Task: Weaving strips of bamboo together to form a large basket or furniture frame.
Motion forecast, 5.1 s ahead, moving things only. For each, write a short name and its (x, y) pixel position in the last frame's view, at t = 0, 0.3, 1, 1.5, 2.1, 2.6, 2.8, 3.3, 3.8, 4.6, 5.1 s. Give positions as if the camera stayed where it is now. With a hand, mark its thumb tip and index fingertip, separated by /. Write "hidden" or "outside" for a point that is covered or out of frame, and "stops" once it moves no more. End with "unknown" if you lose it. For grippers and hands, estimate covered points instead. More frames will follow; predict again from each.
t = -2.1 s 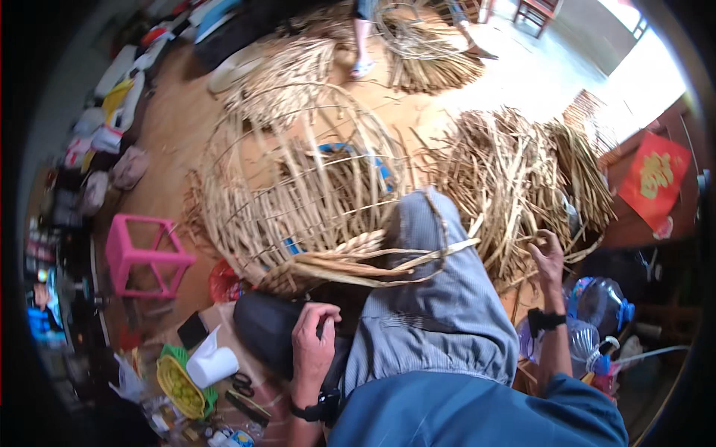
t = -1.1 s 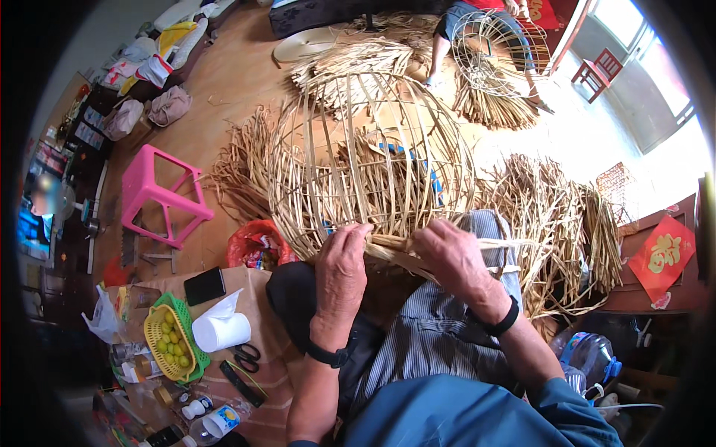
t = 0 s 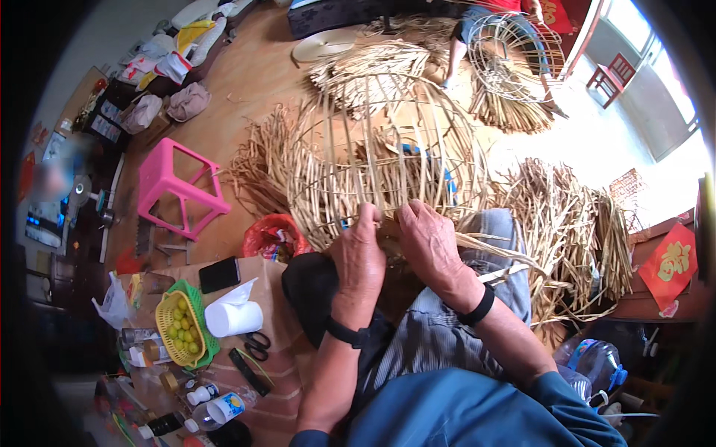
left hand: (372, 232)/(374, 218) (375, 230)/(375, 217) (370, 239)/(377, 234) (378, 233)/(387, 215) (380, 236)/(389, 225) (391, 242)/(386, 230) (388, 239)/(384, 230) (386, 234)/(382, 228) (389, 225)/(383, 230) (390, 224)/(383, 225) (378, 240)/(382, 227)
right hand: (398, 225)/(406, 220) (385, 238)/(396, 226) (413, 232)/(415, 219) (427, 256)/(429, 243) (398, 292)/(406, 291) (558, 218)/(532, 219) (573, 221)/(574, 223) (417, 196)/(412, 206) (396, 166)/(396, 169) (421, 202)/(421, 183) (438, 241)/(441, 241)

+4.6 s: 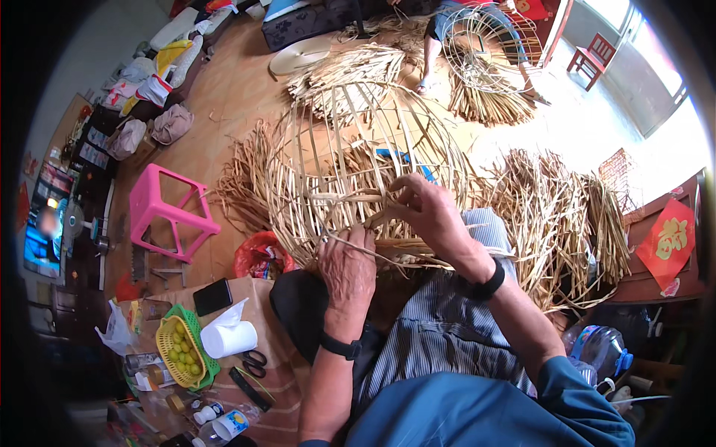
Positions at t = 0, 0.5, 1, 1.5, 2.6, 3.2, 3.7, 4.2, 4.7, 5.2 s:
left hand: (368, 236)/(362, 238) (357, 253)/(360, 240) (372, 252)/(383, 235) (373, 246)/(369, 240) (368, 245)/(376, 236) (374, 267)/(383, 231) (393, 267)/(388, 233) (382, 242)/(373, 235) stops
right hand: (397, 211)/(395, 192) (419, 248)/(423, 248) (407, 237)/(408, 235) (418, 259)/(423, 272) (523, 228)/(519, 239) (426, 278)/(437, 265) (433, 250)/(430, 260) (455, 218)/(446, 209) (395, 220)/(410, 208) (395, 227)/(397, 221)

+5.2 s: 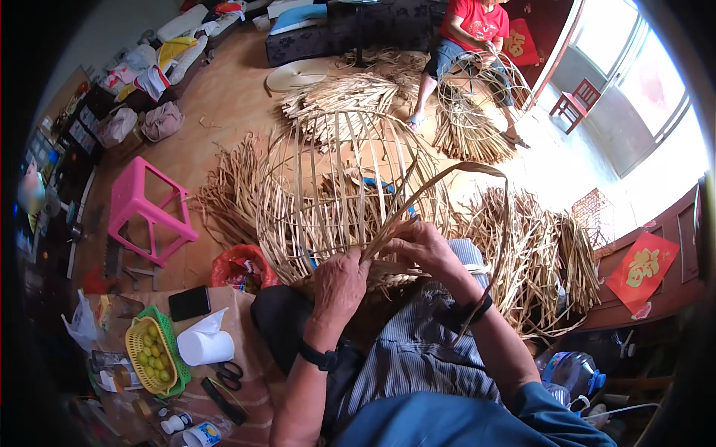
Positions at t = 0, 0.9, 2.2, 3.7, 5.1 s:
partly woven bamboo basket frame: (357, 199) (350, 199) (385, 207) (398, 207) (392, 210)
left hand: (367, 260)/(357, 260) (365, 258)/(358, 262) (353, 255)/(346, 251) (355, 261)/(360, 254) (361, 263)/(364, 256)
right hand: (384, 249)/(386, 245) (368, 234)/(381, 235) (379, 253)/(395, 232) (403, 279)/(390, 294) (501, 282)/(488, 308)

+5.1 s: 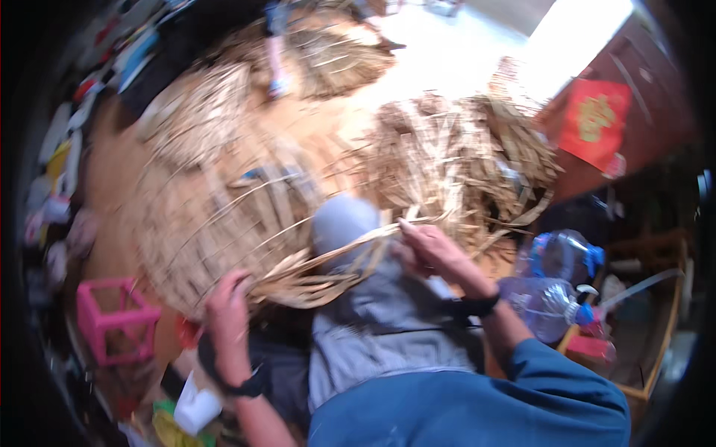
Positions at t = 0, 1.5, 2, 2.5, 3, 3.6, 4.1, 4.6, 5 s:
partly woven bamboo basket frame: (233, 221) (211, 232) (211, 232) (210, 237) (209, 239) (212, 232) stops
left hand: (243, 284)/(242, 275) (258, 290)/(256, 273) (268, 283)/(255, 273) (266, 290)/(241, 267) (267, 280)/(256, 269) (258, 280)/(255, 277) (261, 280)/(258, 282) (267, 283)/(262, 280) (264, 284)/(261, 278)
right hand: (402, 223)/(403, 257) (316, 325)/(344, 331) (296, 267)/(285, 256) (234, 248)/(241, 246) (239, 272)/(227, 261) (274, 268)/(269, 254) (276, 270)/(273, 260) (270, 268)/(267, 252) (274, 272)/(279, 253)

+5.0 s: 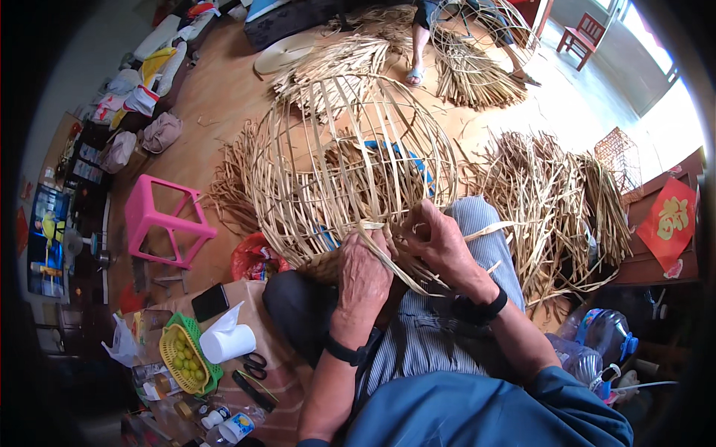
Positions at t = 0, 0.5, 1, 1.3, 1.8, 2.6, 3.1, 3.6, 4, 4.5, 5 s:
partly woven bamboo basket frame: (357, 177) (354, 176) (350, 177) (355, 178) (346, 176) (340, 187) (340, 181) stops
left hand: (384, 247)/(383, 240) (392, 239)/(382, 243) (393, 237)/(384, 242) (393, 232)/(385, 239) (344, 246)/(340, 252) (297, 251)/(302, 236) (320, 245)/(328, 229) (328, 254)/(332, 236) (337, 242)/(331, 236) (334, 239)/(331, 242) (333, 230)/(331, 235)
right hand: (401, 240)/(414, 225) (447, 235)/(447, 228) (431, 219)/(437, 224) (410, 223)/(414, 227) (360, 237)/(358, 235) (397, 247)/(401, 267) (453, 230)/(448, 233) (345, 260)/(343, 274) (447, 132)/(416, 144) (330, 217)/(344, 212) (324, 196)/(323, 180)

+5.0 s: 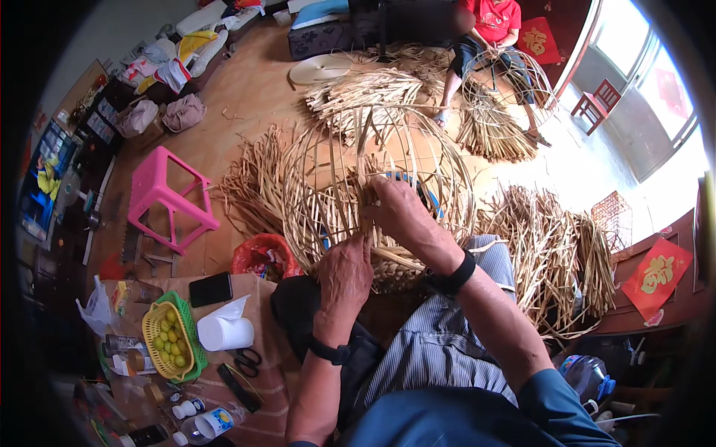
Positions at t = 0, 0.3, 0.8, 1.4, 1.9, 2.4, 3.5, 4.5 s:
left hand: (369, 239)/(363, 244) (369, 236)/(362, 243) (370, 234)/(364, 241) (371, 236)/(366, 237) (364, 259)/(366, 239) (355, 260)/(361, 237) (372, 264)/(381, 250) (373, 256)/(379, 247)
right hand: (367, 207)/(370, 192) (370, 209)/(383, 199) (375, 212)/(377, 212) (381, 234)/(384, 227) (394, 269)/(390, 261) (401, 269)/(404, 265) (472, 284)/(477, 288) (430, 280)/(434, 254)

